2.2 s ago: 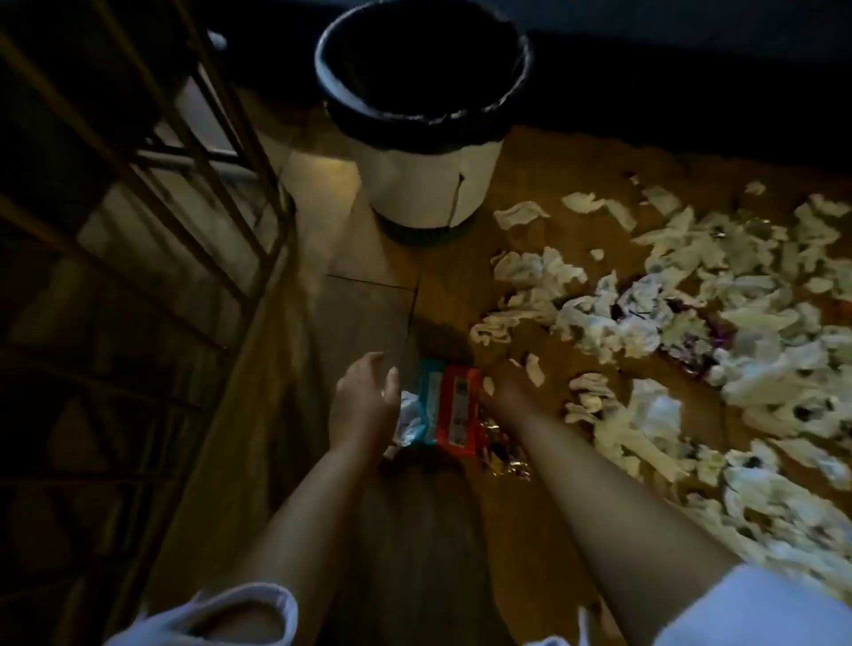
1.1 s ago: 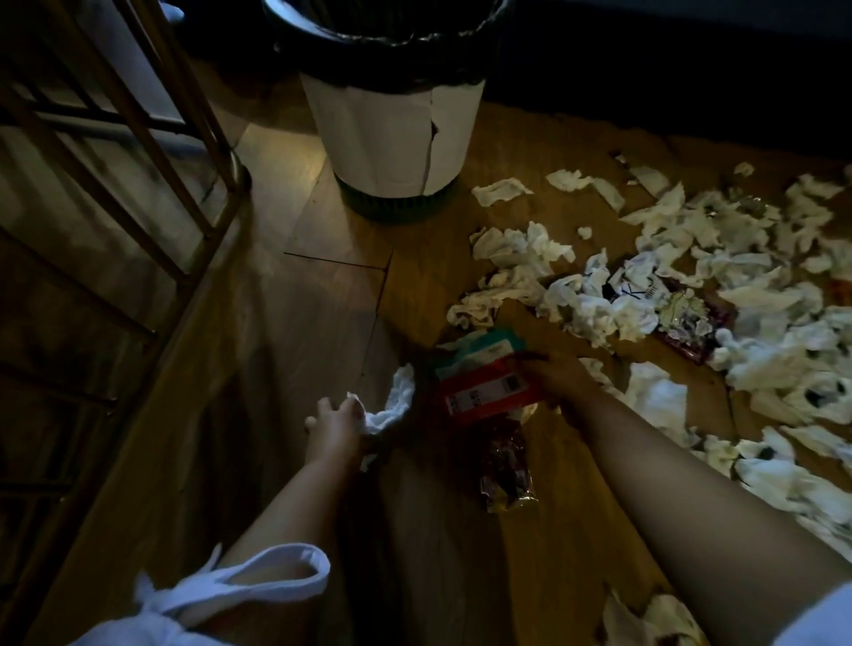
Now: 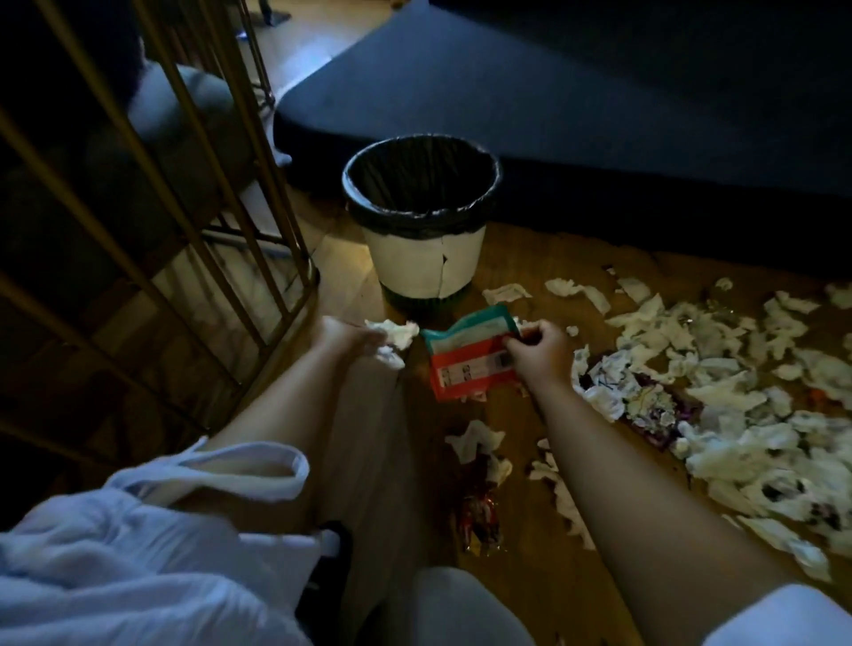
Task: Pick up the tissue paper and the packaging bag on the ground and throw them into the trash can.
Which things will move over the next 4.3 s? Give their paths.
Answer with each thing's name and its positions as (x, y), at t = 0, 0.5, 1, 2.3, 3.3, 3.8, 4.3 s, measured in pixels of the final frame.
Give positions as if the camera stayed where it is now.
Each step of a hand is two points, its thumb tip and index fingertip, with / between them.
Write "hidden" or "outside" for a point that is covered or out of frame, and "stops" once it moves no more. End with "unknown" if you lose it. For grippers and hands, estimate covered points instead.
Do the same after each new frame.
red and teal packaging bag: (471, 353) (459, 149) (425, 164) hidden hidden hidden hidden
small crumpled white tissue: (393, 340) (384, 184) (394, 175) hidden hidden hidden hidden
red and gold foil wrapper: (479, 522) (479, 522) (479, 522) (479, 522) (478, 479) (462, 445) (481, 409)
bunch of white tissues: (477, 446) (477, 446) (477, 446) (477, 446) (536, 476) (535, 452) (543, 428)
twisted white tissue: (485, 380) (485, 380) (485, 380) (485, 380) (485, 380) (485, 380) (503, 371)
left hand: (382, 331)/(363, 329) (376, 170)/(359, 186) (395, 171)/(392, 171) (487, 522)/(454, 481) (479, 453)/(486, 454) (455, 438)/(450, 429) (484, 395)/(474, 362)
right hand: (506, 336)/(513, 334) (499, 139)/(510, 139) (453, 154)/(455, 153) (514, 470)/(515, 452) (531, 474)/(530, 476) (531, 424)/(532, 426) (541, 421)/(543, 420)

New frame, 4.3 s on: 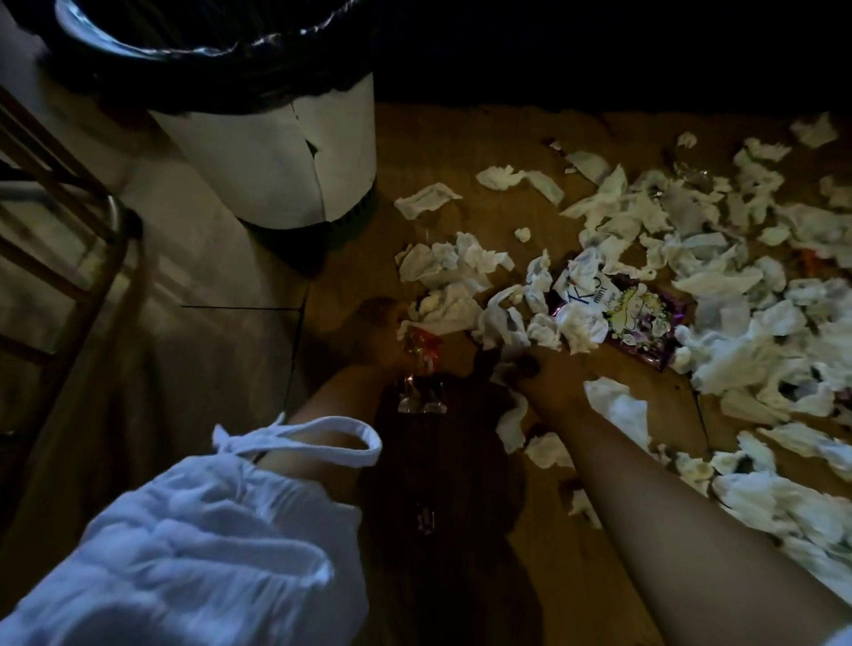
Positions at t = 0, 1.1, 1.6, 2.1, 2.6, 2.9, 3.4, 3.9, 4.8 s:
red and gold foil wrapper: (422, 369) outside outside hidden hidden hidden hidden hidden hidden
bunch of white tissues: (509, 373) (361, 16) outside hidden hidden hidden hidden hidden hidden
twisted white tissue: (443, 310) (284, 109) outside hidden hidden hidden hidden hidden hidden
large wad of white tissues: (618, 408) (618, 408) (618, 408) (618, 408) (618, 408) (618, 408) (590, 430) (649, 472) (656, 448)
left hand: (422, 353)/(399, 307) outside outside outside (421, 260)/(411, 252) (454, 483)/(435, 455) (452, 501)/(447, 479) (573, 434)/(569, 415) (606, 456)/(608, 449)
right hand: (507, 370)/(509, 365) outside outside outside (504, 287)/(491, 280) (621, 422)/(609, 413) (583, 501)/(575, 461) (716, 500)/(716, 492) (709, 444)/(720, 417)

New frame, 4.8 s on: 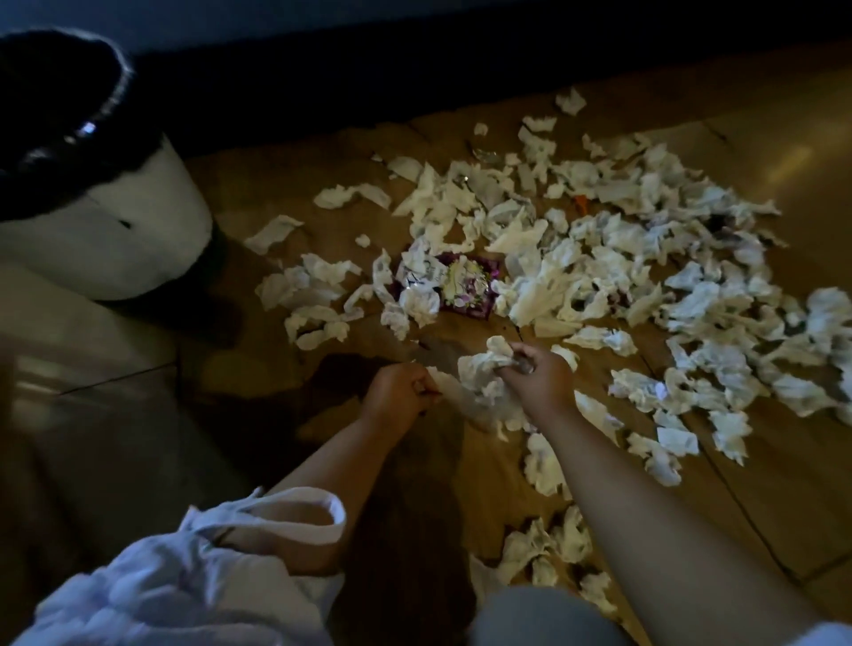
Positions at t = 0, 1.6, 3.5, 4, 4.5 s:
large wad of white tissues: (487, 380) outside hidden hidden hidden
crumpled white tissue wad: (413, 302) hidden (357, 283) (351, 294) (318, 225)
left hand: (436, 397)/(437, 391) outside unknown
right hand: (497, 363)/(506, 342) outside (361, 294)/(368, 261) (355, 296)/(353, 295) (324, 246)/(329, 241)

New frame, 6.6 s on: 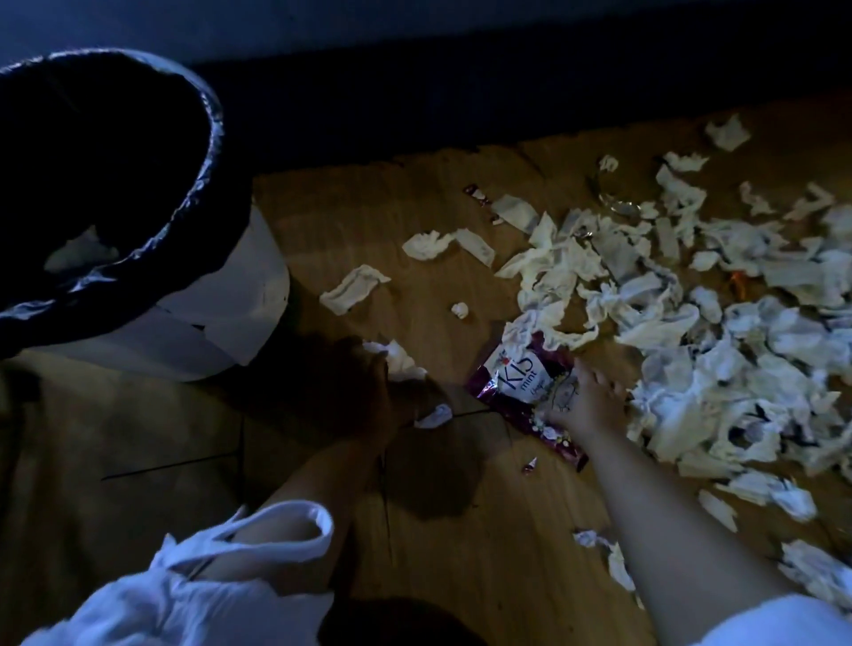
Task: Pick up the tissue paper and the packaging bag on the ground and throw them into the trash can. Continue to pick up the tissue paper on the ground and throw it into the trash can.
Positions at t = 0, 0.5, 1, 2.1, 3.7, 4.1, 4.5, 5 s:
purple KIS mint bag: (535, 393) (531, 405) (509, 328) (87, 176) hidden hidden hidden hidden
small white tissue scrap: hidden hidden (387, 372) (29, 237) hidden hidden hidden hidden
oblong white tissue piece: (353, 288) (353, 288) (353, 288) (353, 288) (353, 288) (413, 297) (480, 307) (471, 308)
crumpled white tissue strip: (535, 326) (535, 326) (535, 326) (535, 326) (518, 334) (521, 336) (530, 305) (537, 321)
right hand: (538, 412)/(581, 359) (529, 417)/(573, 366) (508, 342)/(526, 324) (47, 179)/(115, 154) (510, 335)/(529, 307) (522, 341)/(516, 328) (536, 306)/(533, 270) (543, 344)/(536, 342)

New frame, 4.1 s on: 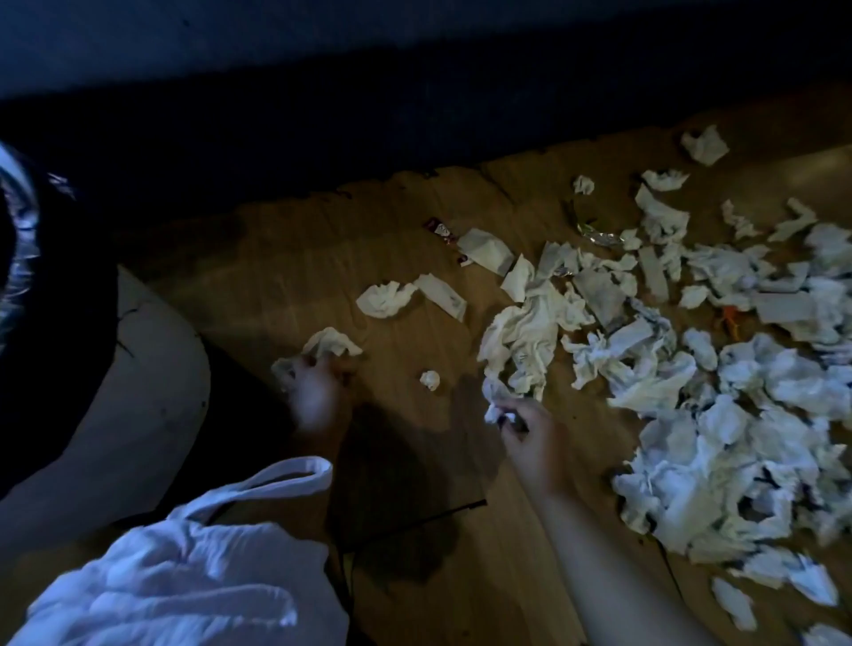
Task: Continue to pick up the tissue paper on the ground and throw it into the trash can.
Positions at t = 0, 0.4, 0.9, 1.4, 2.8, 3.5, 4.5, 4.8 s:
oblong white tissue piece: (374, 372) (455, 382) (444, 392) (345, 308) hidden hidden hidden hidden
crumpled white tissue strip: (503, 400) (512, 356) (523, 380) (428, 279) hidden hidden hidden hidden
folded white tissue pieces: (410, 297) (410, 297) (410, 297) (410, 297) (410, 297) (410, 297) (467, 314) (459, 232)
right hand: (507, 417)/(498, 401) (519, 367)/(512, 323) (532, 424)/(523, 418) (439, 276)/(445, 302) (254, 337)/(218, 327) (464, 426)/(458, 402) (586, 365)/(602, 352) (594, 378)/(594, 360)

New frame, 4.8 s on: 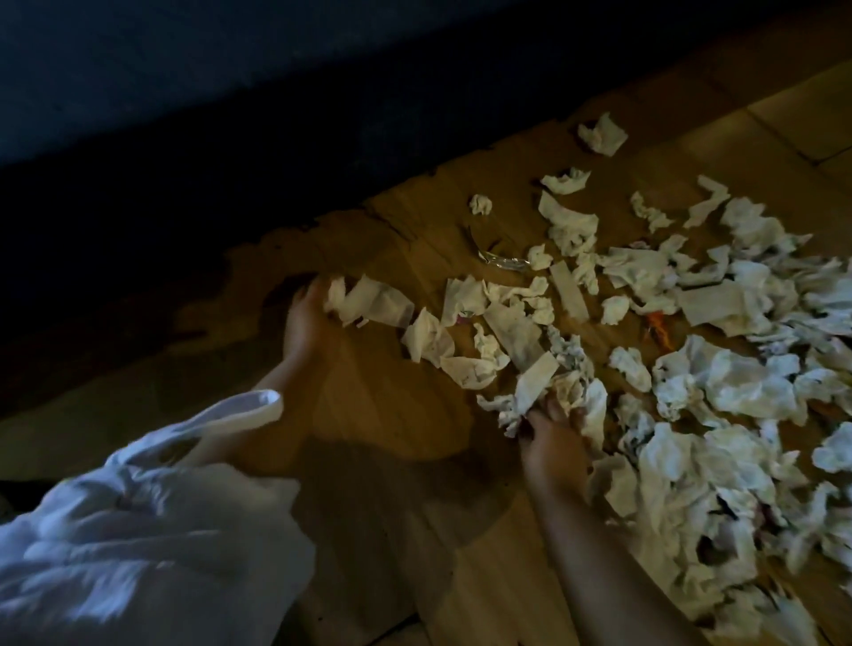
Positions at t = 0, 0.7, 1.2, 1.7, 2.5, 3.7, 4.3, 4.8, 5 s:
folded white tissue pieces: (338, 296) (418, 372) (465, 573) outside hidden hidden hidden hidden hidden
bundle of crumpled white tissues: (535, 393) (542, 391) (627, 542) (606, 569) hidden hidden hidden hidden hidden
left hand: (335, 313)/(328, 276) (395, 369)/(394, 357) (444, 557)/(440, 546) outside unknown
right hand: (523, 427)/(522, 403) (536, 412)/(530, 410) (670, 522)/(651, 520) (629, 533)/(620, 510) unknown

